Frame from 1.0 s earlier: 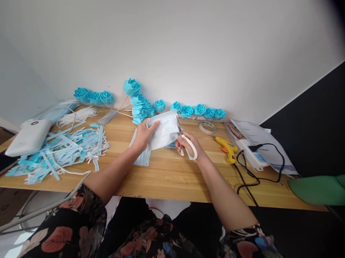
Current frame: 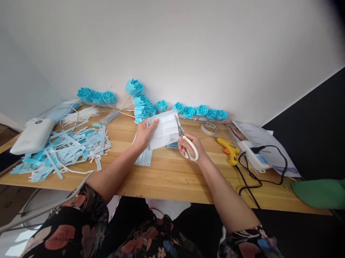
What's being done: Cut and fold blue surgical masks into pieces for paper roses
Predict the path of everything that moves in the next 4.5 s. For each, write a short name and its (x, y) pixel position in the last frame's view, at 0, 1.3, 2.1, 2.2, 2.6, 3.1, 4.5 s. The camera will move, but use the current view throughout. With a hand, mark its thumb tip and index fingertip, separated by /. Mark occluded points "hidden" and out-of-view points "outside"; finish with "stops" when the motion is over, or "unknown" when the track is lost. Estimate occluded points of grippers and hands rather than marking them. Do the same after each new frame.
white-handled scissors: (184, 140) (185, 139) (185, 138) (185, 139) (185, 139) (185, 138) (194, 134)
blue and white surgical mask: (164, 129) (166, 134) (167, 135) (167, 135) (167, 134) (167, 133) (172, 131)
left hand: (159, 119)/(156, 124) (162, 123)/(159, 128) (163, 123)/(160, 129) (163, 123)/(159, 129) (163, 123)/(160, 129) (163, 123)/(159, 128) (165, 126)/(164, 125)
right hand: (177, 138)/(179, 143) (179, 136)/(176, 137) (179, 136)/(176, 137) (179, 136)/(177, 138) (179, 136)/(178, 139) (180, 136)/(178, 137) (188, 129)/(187, 136)

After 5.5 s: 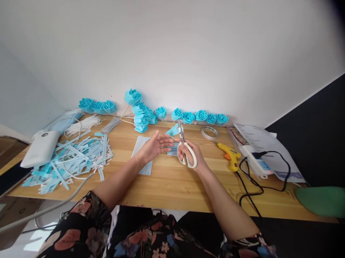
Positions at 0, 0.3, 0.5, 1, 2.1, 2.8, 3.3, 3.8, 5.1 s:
white-handled scissors: (184, 145) (181, 152) (178, 151) (183, 144) (187, 144) (188, 142) (179, 147) stops
blue and white surgical mask: (173, 130) (167, 134) (154, 128) (157, 128) (163, 137) (161, 124) (156, 128) (155, 135) (159, 131)
left hand: (159, 129)/(170, 137) (153, 126)/(171, 137) (142, 121)/(163, 125) (132, 119)/(153, 117) (165, 140)/(165, 132) (157, 132)/(157, 128) (150, 126)/(155, 124) (159, 132)/(158, 133) (152, 125)/(161, 125)
right hand: (179, 144)/(175, 141) (173, 158)/(169, 149) (171, 157)/(170, 147) (180, 145)/(180, 138) (180, 143)/(179, 137) (184, 140)/(180, 137) (176, 147)/(171, 143) (175, 150)/(168, 145) (179, 154)/(170, 144)

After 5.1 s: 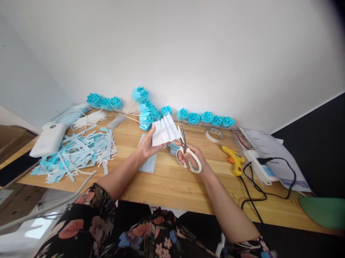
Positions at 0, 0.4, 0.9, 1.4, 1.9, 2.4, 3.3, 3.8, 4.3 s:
blue and white surgical mask: (165, 130) (155, 122) (157, 123) (154, 121) (159, 124) stops
left hand: (158, 124)/(167, 124) (162, 131)/(161, 125) (168, 134)/(164, 131) (164, 131)/(161, 128) (168, 137)/(168, 135) (168, 137)/(169, 136) (168, 137)/(168, 135) stops
right hand: (184, 154)/(175, 144) (177, 150)/(173, 145) (178, 149)/(173, 145) (175, 153)/(171, 147) stops

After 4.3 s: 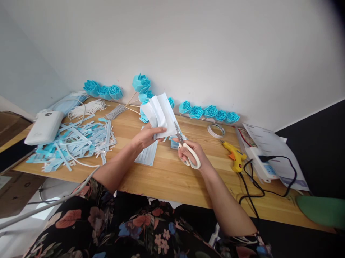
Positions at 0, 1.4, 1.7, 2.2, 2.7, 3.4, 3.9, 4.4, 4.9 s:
blue and white surgical mask: (160, 115) (162, 121) (162, 121) (162, 121) (163, 120) (162, 119) (167, 125) stops
left hand: (169, 129)/(167, 128) (173, 136)/(175, 129) (172, 136)/(175, 130) (173, 136)/(175, 128) (173, 136)/(169, 133) (172, 128)/(168, 128) (175, 134)/(170, 132) stops
right hand: (178, 147)/(172, 141) (175, 149)/(174, 141) (176, 149)/(174, 133) stops

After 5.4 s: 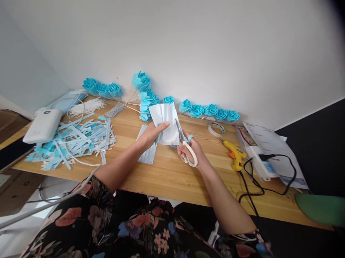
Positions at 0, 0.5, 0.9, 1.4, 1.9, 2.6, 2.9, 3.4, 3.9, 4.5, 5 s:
blue and white surgical mask: (165, 123) (167, 129) (167, 129) (167, 129) (167, 131) (168, 134) (168, 135) (167, 136) (167, 136) (168, 139) (171, 143)
left hand: (171, 123)/(171, 122) (175, 130)/(172, 125) (176, 132)/(173, 127) (176, 132)/(174, 126) (173, 125)/(172, 125) (176, 130)/(173, 130) (176, 131)/(173, 130) (177, 130)/(173, 130) (177, 129)/(173, 129) (175, 130)/(172, 130) (180, 134)/(176, 136)

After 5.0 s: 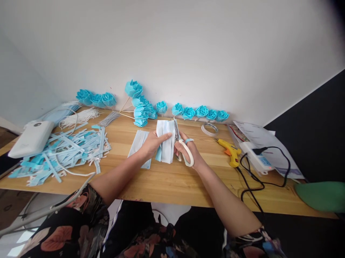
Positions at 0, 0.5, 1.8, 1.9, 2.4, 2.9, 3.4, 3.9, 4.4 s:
white-handled scissors: (180, 143) (180, 142) (181, 141) (181, 141) (202, 134) (202, 140) (202, 141) (201, 138) (200, 135)
blue and white surgical mask: (165, 141) (166, 141) (166, 143) (166, 143) (168, 155) (163, 159) stops
thin strip of mask edge: (189, 140) (189, 140) (191, 139) (191, 139) (195, 142) (200, 144) (185, 122) (63, 84) hidden
left hand: (174, 134)/(171, 137) (173, 134)/(171, 137) (175, 137)/(172, 140) (175, 137)/(172, 139) (177, 147)/(171, 150) (179, 145)/(187, 129) (178, 108)/(182, 113) (59, 67)/(77, 76) (99, 140)/(102, 133)
right hand: (173, 142)/(172, 130) (172, 143)/(173, 128) (174, 140)/(175, 127) (174, 140)/(176, 127) (212, 126)/(188, 121) (220, 131)/(182, 126) (216, 135)/(182, 135) (207, 128)/(186, 124) (202, 125)/(187, 125)

